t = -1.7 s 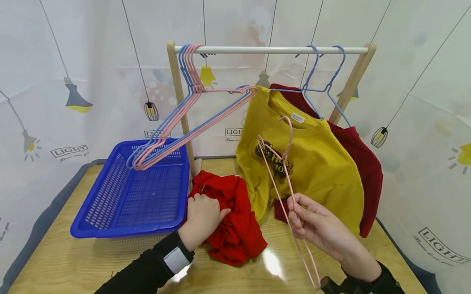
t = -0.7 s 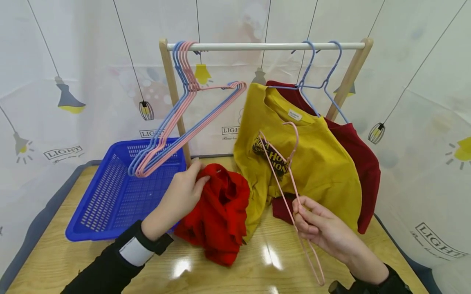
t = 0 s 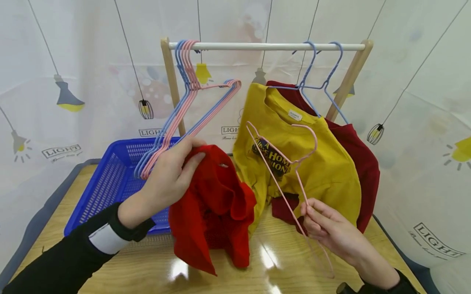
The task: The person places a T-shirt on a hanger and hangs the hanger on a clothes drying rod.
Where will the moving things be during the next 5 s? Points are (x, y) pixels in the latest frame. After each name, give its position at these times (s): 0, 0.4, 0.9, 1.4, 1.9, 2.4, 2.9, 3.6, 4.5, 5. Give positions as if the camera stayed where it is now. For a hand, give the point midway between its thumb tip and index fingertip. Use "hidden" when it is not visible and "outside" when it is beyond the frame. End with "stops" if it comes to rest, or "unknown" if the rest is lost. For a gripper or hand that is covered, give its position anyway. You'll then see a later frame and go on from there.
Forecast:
bright red T-shirt: (212, 204) (211, 211) (207, 210) (197, 208) (201, 213) (204, 216) (208, 221) (208, 222) (201, 213) (197, 211)
pink wire hanger: (293, 181) (291, 185) (291, 187) (310, 188) (302, 196) (294, 198) (278, 199) (267, 200) stops
left hand: (208, 151) (199, 162) (195, 157) (191, 152) (198, 162) (211, 170) (224, 177) (232, 182) (168, 209) (156, 202)
right hand: (303, 207) (307, 213) (312, 209) (338, 204) (330, 210) (323, 212) (307, 209) (294, 205) stops

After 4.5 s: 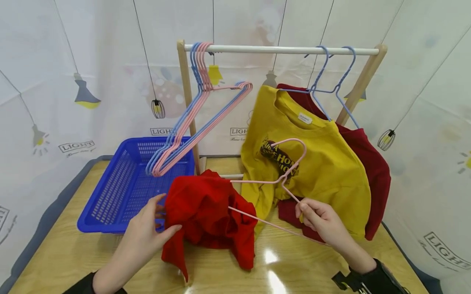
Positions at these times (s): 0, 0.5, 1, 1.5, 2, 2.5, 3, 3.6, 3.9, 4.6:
bright red T-shirt: (209, 212) (206, 210) (200, 210) (201, 215) (207, 215) (210, 217) (209, 218) (204, 211) (202, 206) (197, 208)
pink wire hanger: (271, 201) (274, 201) (273, 204) (261, 206) (253, 206) (246, 201) (242, 202) (226, 178) (224, 168) (211, 163)
left hand: (177, 207) (166, 200) (150, 181) (166, 187) (199, 189) (216, 186) (208, 191) (191, 178) (190, 171) (183, 173)
right hand: (296, 207) (300, 208) (299, 211) (288, 212) (280, 210) (271, 206) (266, 204) (321, 186) (265, 200) (252, 197)

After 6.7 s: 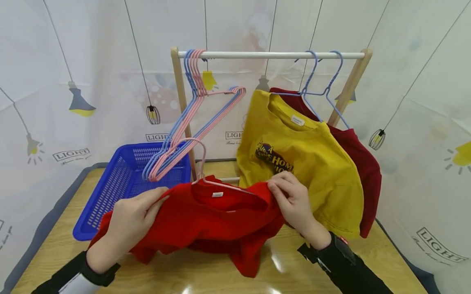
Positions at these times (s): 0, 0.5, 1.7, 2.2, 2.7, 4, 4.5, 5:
bright red T-shirt: (205, 222) (213, 225) (217, 224) (217, 228) (221, 225) (222, 229) (225, 225) (231, 221)
pink wire hanger: (202, 188) (215, 191) (236, 185) (228, 190) (215, 186) (227, 193) (244, 185) (262, 177)
left hand: (172, 194) (186, 198) (169, 191) (182, 197) (171, 194) (181, 196) (175, 194) (163, 191)
right hand: (266, 183) (249, 182) (263, 186) (258, 192) (291, 188) (284, 207) (293, 198) (305, 190)

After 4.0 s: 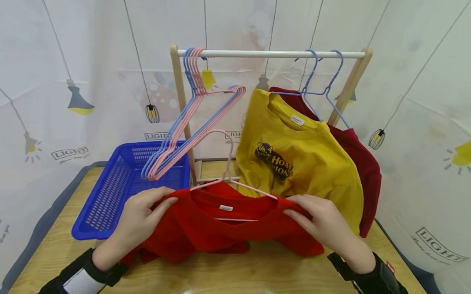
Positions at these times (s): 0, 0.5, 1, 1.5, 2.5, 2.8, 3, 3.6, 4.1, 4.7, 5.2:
bright red T-shirt: (221, 229) (225, 225) (230, 220) (231, 219) (232, 223) (231, 217) (231, 217) (239, 229) (247, 235) (252, 232) (268, 223)
pink wire hanger: (227, 193) (244, 184) (262, 176) (265, 175) (240, 182) (220, 173) (217, 172) (242, 188) (259, 199) (282, 195) (299, 181)
left hand: (180, 196) (174, 194) (162, 190) (161, 193) (180, 191) (163, 184) (160, 183) (180, 192) (197, 200) (192, 200) (194, 194)
right hand: (283, 207) (292, 198) (305, 190) (308, 191) (298, 199) (311, 204) (322, 203) (320, 199) (304, 218) (327, 210) (343, 203)

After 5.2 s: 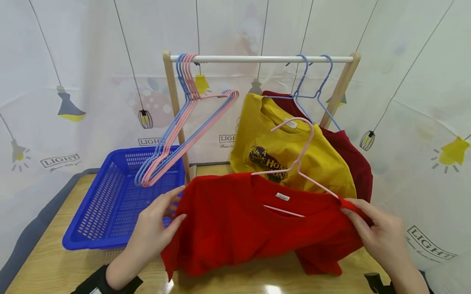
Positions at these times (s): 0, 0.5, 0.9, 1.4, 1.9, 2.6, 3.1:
bright red T-shirt: (263, 225) (268, 206) (274, 187) (273, 172) (253, 168) (254, 175) (257, 176)
pink wire hanger: (293, 183) (296, 157) (300, 130) (294, 108) (276, 101) (271, 111) (272, 112)
left hand: (189, 199) (194, 209) (192, 213) (195, 221) (193, 225) (196, 222) (200, 223)
right hand: (337, 204) (337, 185) (335, 160) (326, 133) (304, 123) (298, 136) (312, 158)

